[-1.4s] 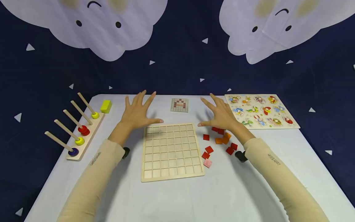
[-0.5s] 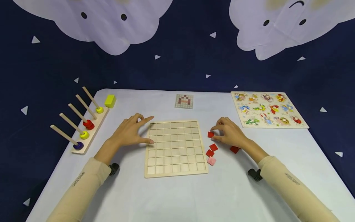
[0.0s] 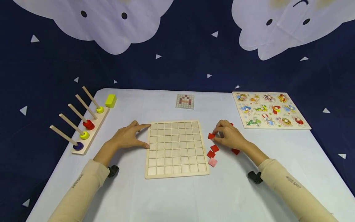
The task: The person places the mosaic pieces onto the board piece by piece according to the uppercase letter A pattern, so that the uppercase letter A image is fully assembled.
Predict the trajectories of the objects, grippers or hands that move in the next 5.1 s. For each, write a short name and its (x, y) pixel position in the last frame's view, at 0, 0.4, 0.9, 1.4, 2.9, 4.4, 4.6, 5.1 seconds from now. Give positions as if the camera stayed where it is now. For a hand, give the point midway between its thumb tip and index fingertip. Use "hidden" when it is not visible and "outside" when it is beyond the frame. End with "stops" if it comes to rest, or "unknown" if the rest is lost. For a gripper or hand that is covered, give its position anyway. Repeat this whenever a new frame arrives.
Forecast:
red square mosaic tile: (211, 136) (211, 136) (199, 133) (184, 129) (174, 125) stops
red square mosaic tile: (221, 127) (221, 127) (221, 127) (221, 127) hidden (196, 126) (188, 126) (172, 130)
right hand: (214, 138) (213, 139) (201, 134) (186, 130) (202, 123) (196, 126) (188, 127) (172, 131)

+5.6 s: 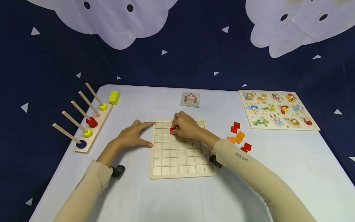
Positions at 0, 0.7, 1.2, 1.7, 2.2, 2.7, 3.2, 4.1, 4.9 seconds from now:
red square mosaic tile: (234, 129) hidden hidden (235, 130) (233, 129) (211, 127) (191, 129) (168, 136) (165, 138)
right hand: (172, 132) (198, 125) (227, 128) (237, 130) (236, 131) (213, 129) (193, 130) (170, 137) (167, 139)

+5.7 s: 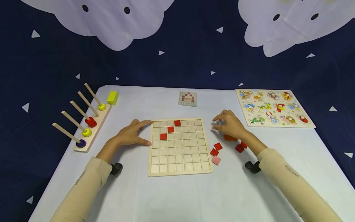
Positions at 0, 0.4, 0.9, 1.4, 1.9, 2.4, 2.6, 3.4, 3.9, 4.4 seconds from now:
red square mosaic tile: (234, 122) (234, 122) (234, 124) (220, 125) (195, 132) (173, 139) (167, 142) (163, 143) stops
right hand: (213, 125) (231, 123) (236, 124) (221, 126) (196, 133) (174, 140) (168, 143) (164, 145) (188, 140) (209, 152)

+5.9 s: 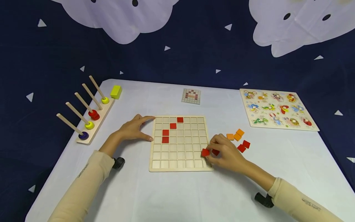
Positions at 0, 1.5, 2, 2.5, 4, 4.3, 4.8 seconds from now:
red square mosaic tile: (205, 153) (167, 147) stops
red square mosaic tile: (216, 152) (216, 152) (216, 152) (216, 152) (218, 152) (218, 150) (205, 136)
right hand: (209, 154) (169, 148) (167, 148) (173, 149) (219, 154) (219, 152) (207, 138)

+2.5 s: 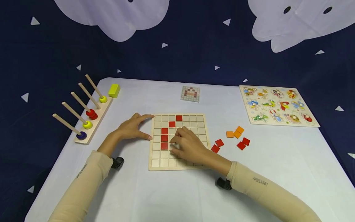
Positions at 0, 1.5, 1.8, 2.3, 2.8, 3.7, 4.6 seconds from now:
red square mosaic tile: (215, 149) (217, 150) (217, 148) (204, 135) (193, 126) (187, 124) (187, 124)
right hand: (172, 148) (219, 153) (219, 150) (206, 136) (195, 127) (187, 124) (222, 144)

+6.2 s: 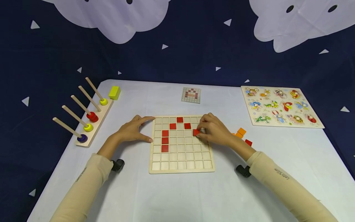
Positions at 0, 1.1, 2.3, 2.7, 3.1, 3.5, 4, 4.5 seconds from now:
red square mosaic tile: hidden hidden (244, 148) (235, 146) (219, 143) (203, 141) (196, 139) (196, 140)
right hand: (198, 133) (210, 136) (242, 150) (234, 148) (218, 145) (202, 143) (194, 140) (195, 141)

